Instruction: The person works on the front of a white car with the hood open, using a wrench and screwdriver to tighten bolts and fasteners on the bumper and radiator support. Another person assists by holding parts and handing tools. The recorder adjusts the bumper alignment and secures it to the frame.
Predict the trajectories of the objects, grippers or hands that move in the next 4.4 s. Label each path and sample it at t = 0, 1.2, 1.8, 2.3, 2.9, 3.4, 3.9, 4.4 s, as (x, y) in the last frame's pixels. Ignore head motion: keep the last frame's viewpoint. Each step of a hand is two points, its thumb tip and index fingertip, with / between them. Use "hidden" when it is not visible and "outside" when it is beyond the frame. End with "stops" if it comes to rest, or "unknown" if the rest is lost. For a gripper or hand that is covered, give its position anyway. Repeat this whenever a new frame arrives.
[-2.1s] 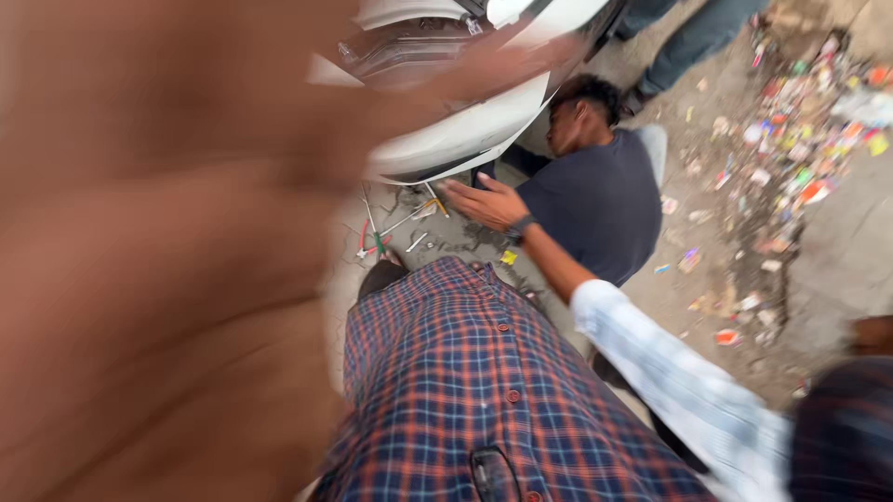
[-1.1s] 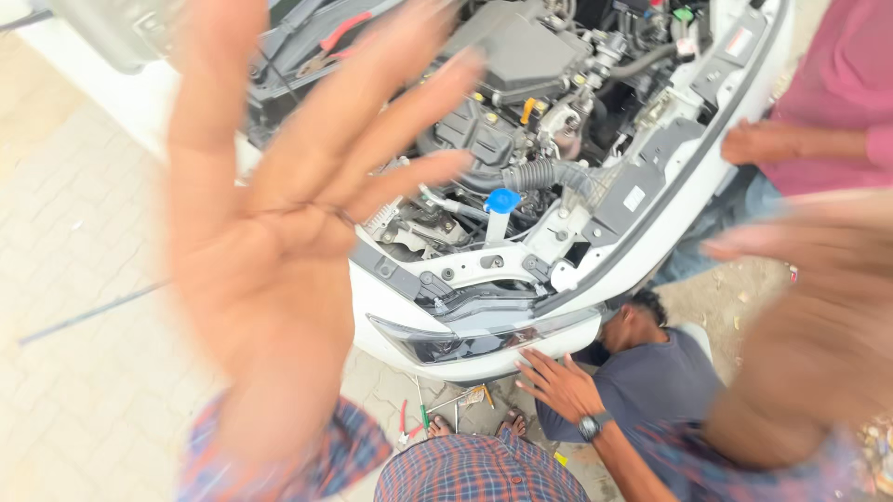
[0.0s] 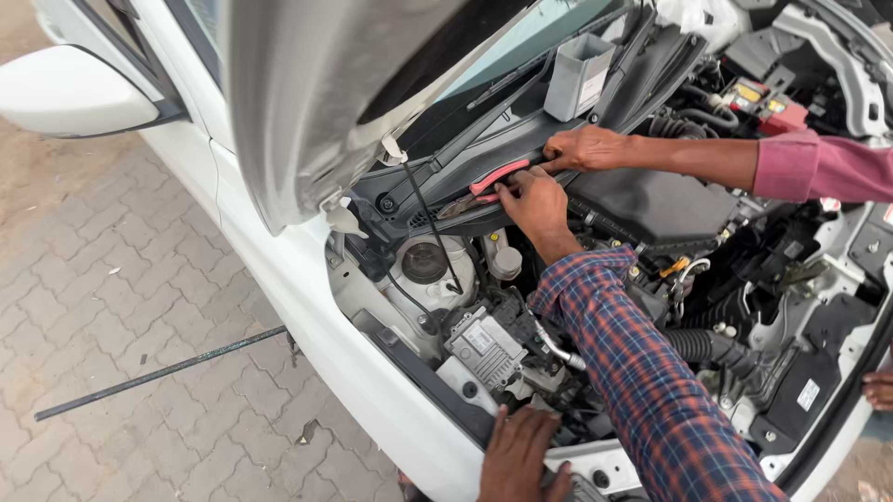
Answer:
small black plastic clip: hidden outside outside (756, 475) (759, 461) (743, 473) hidden hidden
left hand: (566, 461)/(549, 419) outside (726, 501)/(732, 498) outside/(720, 453) outside/(728, 465) outside/(721, 462) stops
right hand: (502, 186)/(515, 182) outside outside (762, 490)/(763, 476) (762, 469)/(769, 461) (752, 495)/(749, 478) (736, 489)/(732, 475) (727, 482)/(743, 479)

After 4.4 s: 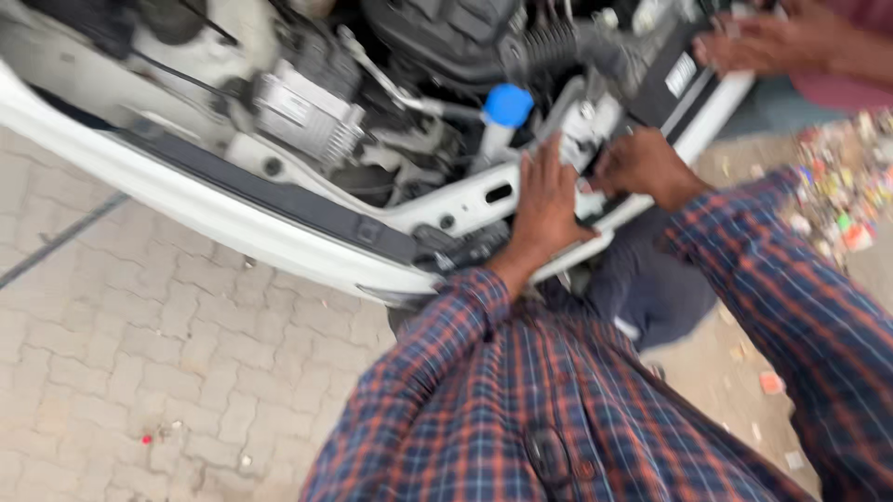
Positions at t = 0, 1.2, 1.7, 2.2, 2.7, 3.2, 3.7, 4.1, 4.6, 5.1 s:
left hand: (599, 238)/(569, 176) (354, 133)/(330, 124) (357, 138)/(329, 123) (353, 130)/(324, 124) (356, 135)/(326, 125) (356, 136)/(326, 127) (360, 137)/(329, 134) (370, 133)/(337, 115) (587, 223)/(565, 155) (644, 221)/(610, 142)
right hand: (588, 193)/(606, 186) outside outside outside outside outside outside (484, 129)/(483, 111) (707, 195)/(706, 173) outside/(876, 60)

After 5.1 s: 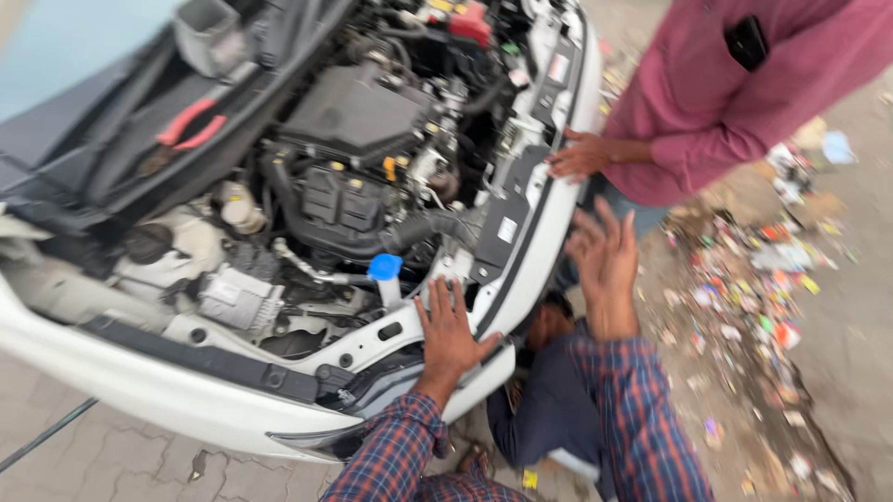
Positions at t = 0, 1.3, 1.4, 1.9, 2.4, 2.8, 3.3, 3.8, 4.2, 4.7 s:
small black plastic clip: hidden hidden hidden hidden hidden hidden hidden hidden (602, 246) (598, 274)
left hand: (498, 334)/(449, 279) (496, 337)/(451, 284) (496, 337)/(451, 284) (497, 336)/(451, 283) (499, 336)/(454, 285) (499, 337)/(455, 283) (489, 342)/(462, 287) (491, 343)/(467, 306) (491, 343)/(467, 307) (496, 340)/(477, 299)
right hand: (629, 217)/(593, 202) (527, 262)/(519, 258) (538, 259)/(527, 256) (568, 315)/(537, 302) (550, 372)/(514, 387) (508, 434)/(498, 418) (480, 446)/(474, 450) (528, 388)/(524, 387) (583, 246)/(604, 234) (591, 289)/(603, 278)

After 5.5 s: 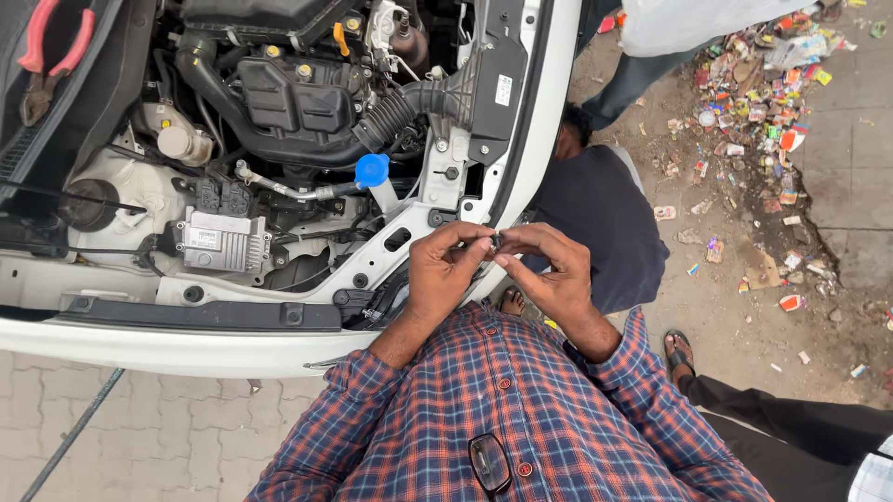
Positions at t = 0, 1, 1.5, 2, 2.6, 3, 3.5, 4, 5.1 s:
small black plastic clip: (495, 241) (502, 241) (489, 240) (390, 270) (374, 287) (429, 286) (436, 286) (439, 285) (444, 287)
left hand: (485, 243)/(490, 236) (494, 244)/(498, 233) (481, 251)/(483, 233) (388, 282)/(387, 266) (376, 300)/(369, 283) (431, 300)/(428, 271) (433, 296)/(433, 275) (436, 299)/(432, 285) (439, 298)/(440, 287)
right hand: (502, 253)/(505, 235) (499, 252)/(507, 229) (491, 253)/(493, 230) (393, 267)/(392, 264) (379, 290)/(381, 285) (432, 292)/(434, 286) (440, 301)/(443, 292) (444, 293)/(445, 288) (449, 294)/(451, 289)

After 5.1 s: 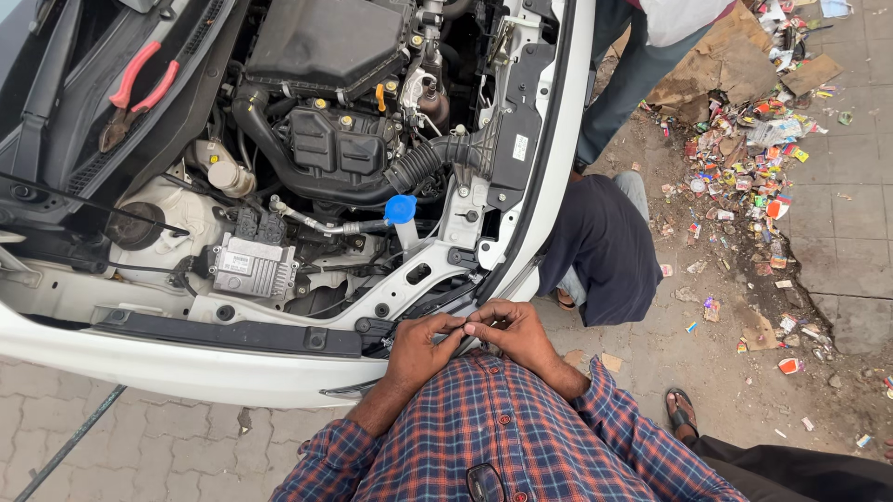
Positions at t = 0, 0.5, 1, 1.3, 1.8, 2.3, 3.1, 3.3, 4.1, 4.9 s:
long green-handled screwdriver: hidden hidden hidden hidden hidden (402, 406) (402, 406) (402, 406) (410, 450) outside
small black plastic clip: (466, 322) (465, 328) (465, 328) (468, 331) (482, 353) hidden hidden hidden hidden outside
left hand: (461, 333)/(463, 322) (460, 338)/(460, 327) (463, 342)/(461, 330) (465, 337)/(463, 324) (484, 365)/(480, 348) (470, 476)/(467, 464) outside outside outside outside
right hand: (471, 329)/(472, 325) (469, 335)/(469, 331) (472, 337)/(470, 331) (473, 344)/(473, 342) (489, 353)/(485, 353) (516, 429)/(518, 421) (473, 436)/(473, 432) (456, 414)/(452, 410) (432, 445)/(432, 446) outside

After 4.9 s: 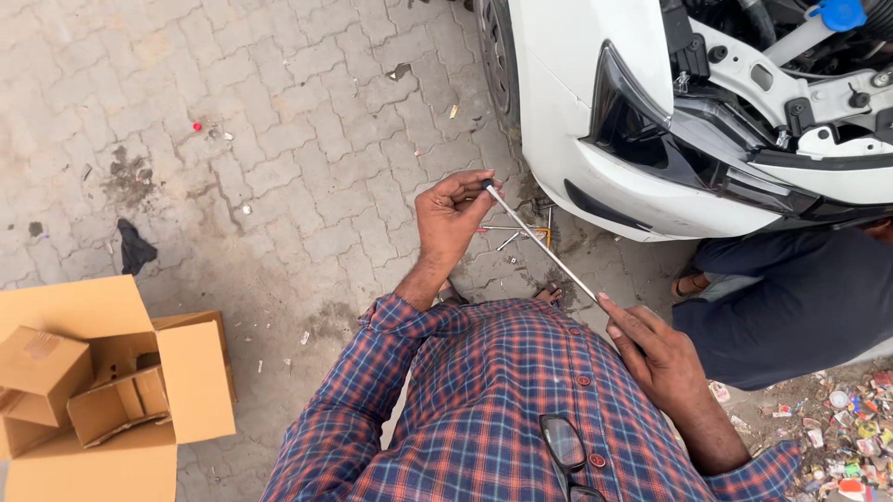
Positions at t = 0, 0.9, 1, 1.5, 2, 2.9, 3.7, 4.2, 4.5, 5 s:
long green-handled screwdriver: (567, 271) (560, 289) (561, 291) (564, 294) (570, 286) (585, 264) (751, 216) (750, 199) (785, 163) outside
small black plastic clip: (487, 183) (478, 197) (477, 199) (481, 198) (489, 193) (502, 172) (687, 279) (701, 275) (725, 242) (822, 171)
left hand: (488, 193)/(489, 172) (485, 205)/(479, 189) (485, 206)/(480, 190) (483, 203)/(482, 191) (492, 198)/(490, 183) (506, 180)/(503, 165) (681, 284)/(686, 268) (693, 280)/(695, 268) (717, 245)/(720, 234) (816, 171)/(826, 162)
right hand: (607, 333)/(598, 296) (606, 348)/(594, 315) (606, 350)/(595, 317) (607, 352)/(596, 322) (608, 344)/(596, 311) (626, 320)/(624, 292) (692, 289)/(699, 273) (701, 286)/(708, 279) (727, 249)/(733, 244) (822, 181)/(825, 176)

